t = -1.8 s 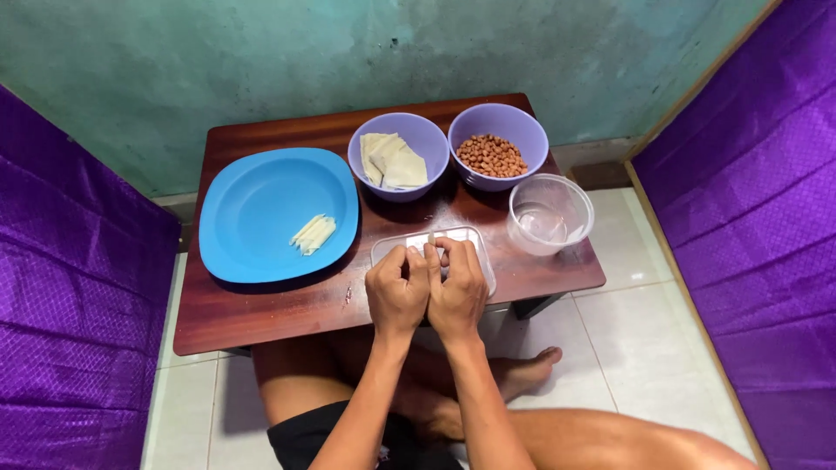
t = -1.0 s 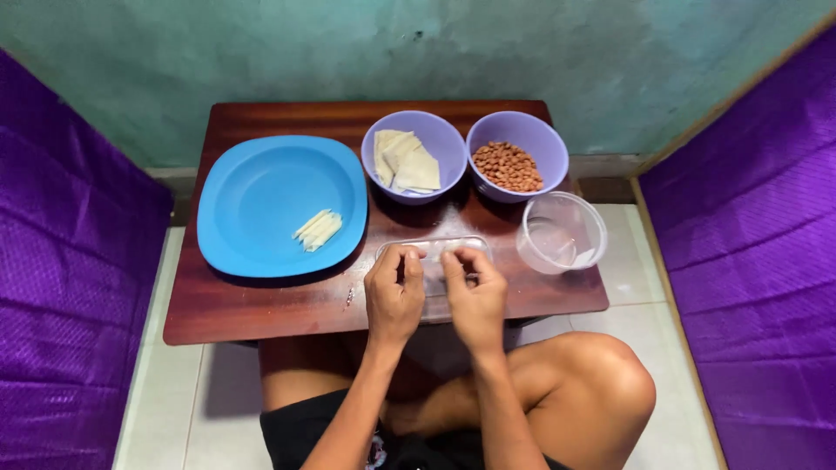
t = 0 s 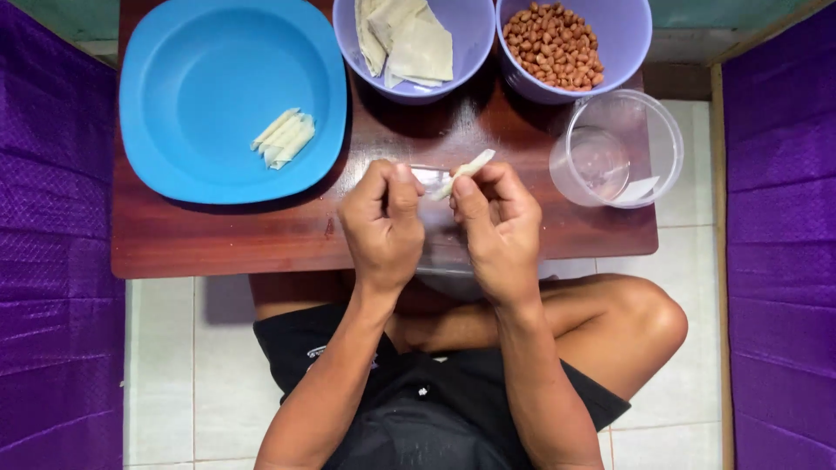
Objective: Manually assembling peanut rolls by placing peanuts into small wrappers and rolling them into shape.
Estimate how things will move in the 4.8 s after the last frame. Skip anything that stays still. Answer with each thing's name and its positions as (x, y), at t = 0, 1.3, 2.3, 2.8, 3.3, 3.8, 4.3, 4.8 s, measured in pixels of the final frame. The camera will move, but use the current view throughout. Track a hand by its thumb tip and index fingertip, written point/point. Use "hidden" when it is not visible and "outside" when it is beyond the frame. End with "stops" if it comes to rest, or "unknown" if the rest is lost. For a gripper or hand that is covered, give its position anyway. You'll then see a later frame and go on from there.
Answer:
rolled white wrapper: (462, 174) (464, 185) (477, 170) (441, 200) (325, 171) (237, 137) (243, 133) (245, 133)
left hand: (403, 166)/(424, 200) (443, 193)/(451, 213) (451, 200)/(450, 186) (446, 186)/(454, 177) (263, 155)/(287, 165) (181, 129)/(173, 94) (199, 139)/(192, 101) (201, 136)/(189, 94)
right hand: (458, 176)/(451, 176) (452, 196)/(448, 196) (473, 178)/(466, 186) (437, 211)/(440, 220) (333, 182)/(332, 174) (230, 108)/(242, 105) (247, 97)/(243, 106) (251, 99)/(240, 107)

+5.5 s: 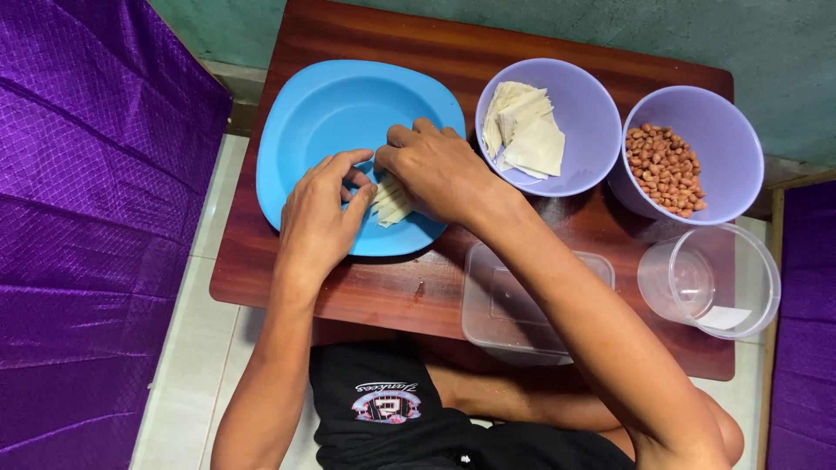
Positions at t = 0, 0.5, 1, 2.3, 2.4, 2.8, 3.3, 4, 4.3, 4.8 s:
rolled white wrapper: (391, 197) hidden hidden (448, 213) stops
thin square white wrapper: hidden hidden hidden hidden hidden hidden (583, 200) (590, 198) (632, 204) (617, 210)
small stack of cream wrappers: (532, 140) (532, 140) (532, 140) (556, 169) (558, 170) (559, 169) (574, 152) (574, 150) (576, 156) (625, 158)
left hand: (368, 191)/(368, 158) (414, 198)/(418, 166) (560, 200)/(572, 185) (549, 180)/(564, 163) (552, 175)/(567, 164) (572, 166)/(581, 152) (581, 142)/(575, 116) (561, 125)/(550, 108) (566, 162)/(570, 139) (618, 205)/(622, 184)
right hand: (404, 167)/(397, 171) (512, 237)/(494, 219) (588, 243)/(583, 237) (590, 251)/(585, 246) (590, 250)/(585, 245) (598, 244)/(590, 239) (601, 205)/(614, 172) (611, 207)/(615, 214) (642, 221)/(633, 221) (639, 229)/(623, 220)

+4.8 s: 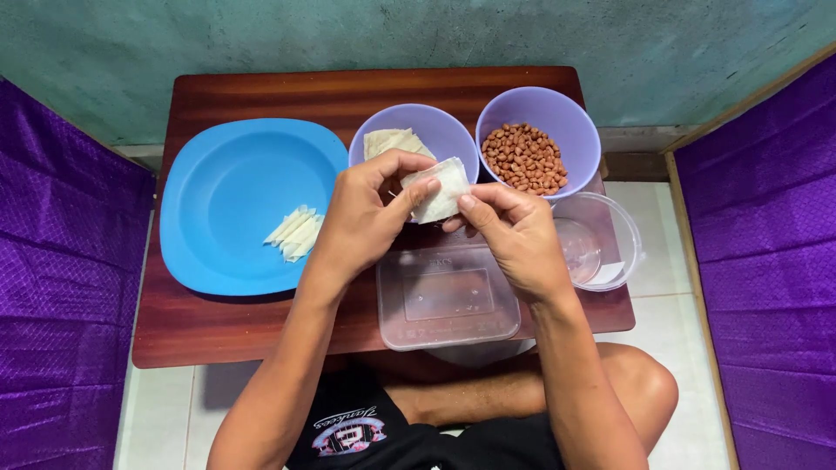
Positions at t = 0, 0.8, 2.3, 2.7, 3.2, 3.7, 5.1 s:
thin square white wrapper: (439, 189) (446, 181) (432, 179) (457, 196) (490, 216) (485, 212) (446, 293)
thin square white wrapper: (431, 193) (420, 200) (422, 181) (415, 170) (399, 170) stops
left hand: (434, 185)/(436, 167) (439, 204)/(442, 190) (390, 159)/(397, 161) (380, 152)/(387, 154) (433, 195)/(424, 169) (420, 200)/(410, 184) (435, 305)/(429, 281)
right hand: (461, 200)/(451, 196) (457, 190)/(445, 189) (465, 198)/(462, 202) (489, 212)/(485, 214) (539, 193)/(516, 203) (498, 209)/(496, 198) (461, 299)/(460, 296)

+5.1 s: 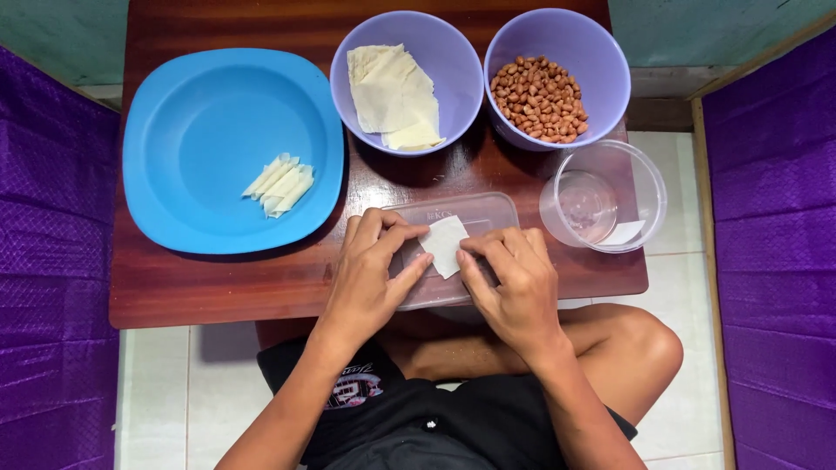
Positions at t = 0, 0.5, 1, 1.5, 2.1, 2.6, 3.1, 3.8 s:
thin square white wrapper: (444, 244) (449, 243) (450, 239) (457, 260) (462, 254) (462, 265) stops
left hand: (432, 257)/(426, 231) (448, 264)/(437, 238) (444, 259)/(436, 232) (446, 247)/(441, 238) (447, 263)/(442, 256) (469, 285)/(463, 255) (474, 273)/(470, 259) (461, 256)/(460, 261)
right hand: (460, 251)/(460, 248) (464, 249)/(462, 244) (469, 248)/(466, 242) (477, 252)/(471, 241) (463, 276)/(466, 246) (482, 265)/(474, 257) (486, 245)/(475, 259) (480, 249)/(472, 248)

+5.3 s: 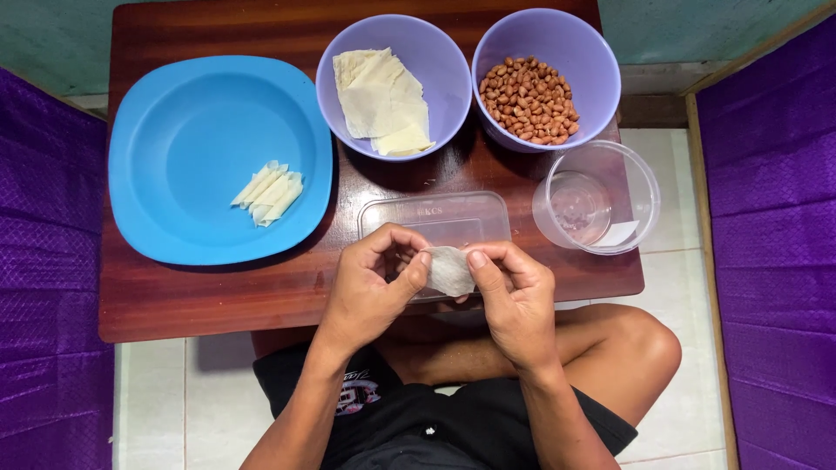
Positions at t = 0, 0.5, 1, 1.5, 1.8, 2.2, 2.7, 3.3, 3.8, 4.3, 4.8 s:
thin square white wrapper: (448, 270) (443, 247) (437, 254) (434, 244) stops
left hand: (433, 261)/(433, 253) (426, 244)/(426, 243) (415, 248)/(413, 242) (422, 259)/(416, 247) (422, 260)/(416, 247) (421, 255)/(413, 245) (449, 212)/(450, 202) (507, 128)/(503, 100) (506, 130)/(500, 103) stops
right hand: (469, 254)/(455, 257) (467, 242)/(453, 239) (455, 238)/(447, 228) (446, 242)/(448, 236) (449, 243)/(448, 239) (448, 240)/(448, 237) (501, 208)/(494, 201) (524, 98)/(516, 76) (517, 115)/(521, 77) (600, 59)/(582, 61) (556, 100)/(555, 104)

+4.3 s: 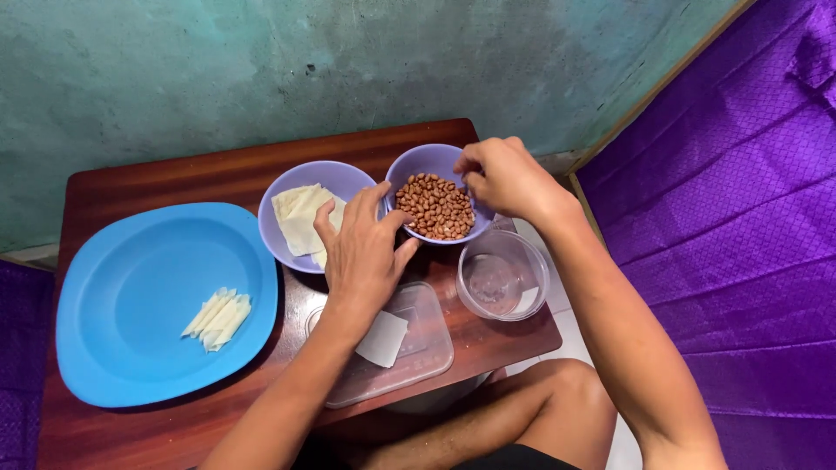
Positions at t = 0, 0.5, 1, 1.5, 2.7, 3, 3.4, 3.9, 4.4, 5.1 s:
left hand: (415, 242)/(407, 221) (415, 242)/(407, 224) (415, 244)/(407, 225) (414, 246)/(406, 227) (376, 377)/(375, 368) (375, 372)/(375, 367) stops
right hand: (471, 177)/(459, 179) (452, 207)/(453, 209) (454, 197)/(449, 206) (465, 199)/(454, 196) (386, 362)/(378, 358) (383, 360)/(376, 360) (386, 359)/(380, 356) (386, 363)/(380, 356) (385, 363)/(379, 360) (384, 368)/(378, 366)

